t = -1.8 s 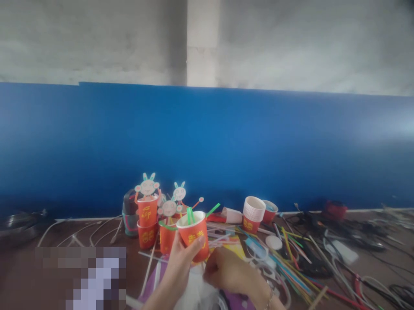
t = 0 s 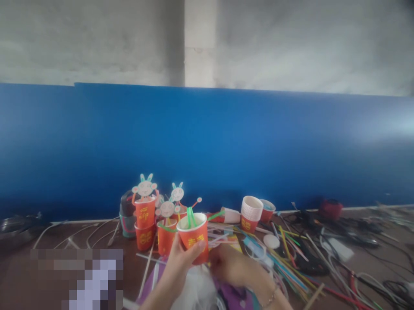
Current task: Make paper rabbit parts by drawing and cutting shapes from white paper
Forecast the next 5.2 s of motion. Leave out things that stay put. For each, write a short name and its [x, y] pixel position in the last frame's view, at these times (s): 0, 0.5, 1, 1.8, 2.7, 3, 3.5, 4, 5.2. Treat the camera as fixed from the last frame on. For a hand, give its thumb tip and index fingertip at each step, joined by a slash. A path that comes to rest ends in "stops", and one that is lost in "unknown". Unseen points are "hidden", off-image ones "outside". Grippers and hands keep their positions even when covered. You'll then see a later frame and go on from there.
red paper cup with green straws: [193, 239] [201, 243] [210, 263] [203, 243] [214, 290] [209, 280] [202, 244] stops
left hand: [205, 239]/[196, 222] [214, 248]/[204, 234] [214, 287]/[217, 261] [183, 227]/[191, 214] [200, 267]/[199, 266] [197, 241]/[199, 247] [210, 248]/[191, 213] [212, 244]/[200, 218] [209, 247]/[203, 225]
right hand: [217, 267]/[210, 272] [219, 226]/[226, 240] [234, 254]/[234, 268] [220, 219]/[218, 227] [226, 261]/[233, 269] [219, 245]/[226, 259] [220, 221]/[212, 224] [219, 227]/[211, 225] [222, 228]/[215, 222]

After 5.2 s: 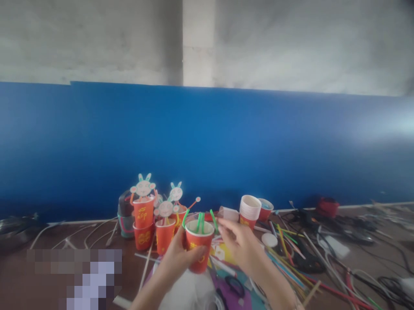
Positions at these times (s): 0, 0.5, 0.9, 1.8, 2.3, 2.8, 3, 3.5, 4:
red paper cup with green straws: [199, 245] [193, 239] [188, 234] [172, 244] [175, 252] [182, 270] [180, 273] [168, 274] [166, 275]
black-handled scissors: [234, 284] [234, 284] [226, 279] [217, 272] [215, 268] [216, 268] [216, 266] [219, 263] [220, 276]
left hand: [208, 246]/[201, 225] [201, 233]/[184, 211] [193, 226]/[188, 219] [176, 237]/[171, 225] [180, 240]/[176, 236] [186, 257]/[173, 249] [183, 258]/[170, 252] [170, 257]/[162, 254] outside/[207, 292]
right hand: [220, 227]/[213, 221] [215, 242]/[206, 243] [207, 278]/[209, 285] [233, 286]/[223, 267] [232, 281]/[224, 272] [232, 283]/[225, 276] [234, 284]/[226, 274] [232, 276]/[225, 269] [228, 292]/[214, 270]

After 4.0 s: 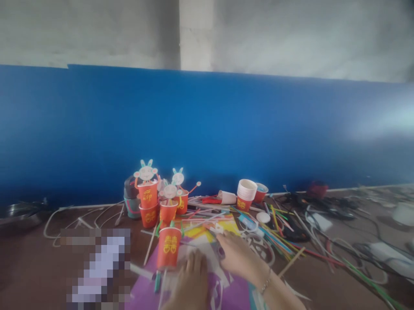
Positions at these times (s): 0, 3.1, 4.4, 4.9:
black-handled scissors: [219, 247] [227, 243] stops
left hand: [207, 291]/[208, 262] [222, 300]/[219, 308] unknown
right hand: [226, 260]/[213, 244] [219, 277]/[202, 250] [151, 294]/[153, 289] [142, 298]/[141, 291]

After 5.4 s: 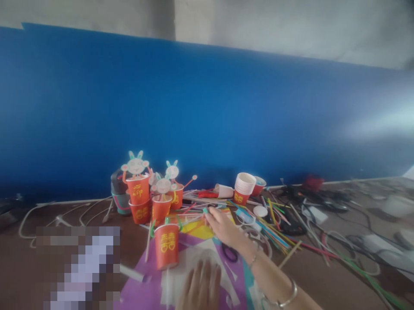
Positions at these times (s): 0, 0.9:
left hand: [210, 284]/[217, 268] [199, 286]/[211, 272]
right hand: [206, 211]/[207, 221] [213, 240]/[204, 218]

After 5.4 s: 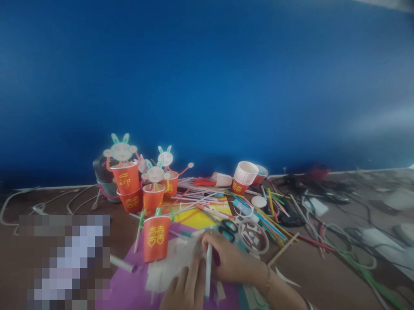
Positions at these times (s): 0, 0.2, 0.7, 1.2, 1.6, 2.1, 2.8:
white marker with teal end: [208, 271] [208, 273] [217, 268] [220, 261] [224, 222] [201, 224] [189, 228]
left hand: [192, 281]/[202, 265] [197, 280]/[202, 264] [192, 281]/[198, 264] [197, 280]/[202, 269] [197, 275]/[202, 269] stops
right hand: [208, 272]/[207, 255] [207, 275]/[206, 258] [223, 267]/[214, 252] [215, 267]/[217, 245] [210, 223]/[209, 233] [196, 225]/[198, 234] [187, 232]/[198, 235]

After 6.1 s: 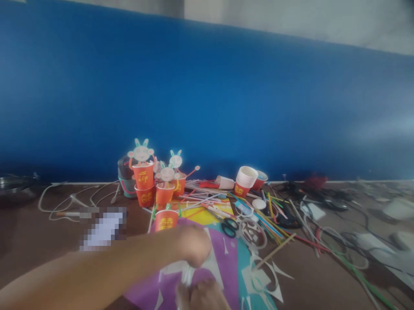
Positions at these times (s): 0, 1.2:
white marker with teal end: [188, 274] [194, 286]
right hand: [187, 290]/[181, 289] [201, 277]/[192, 283]

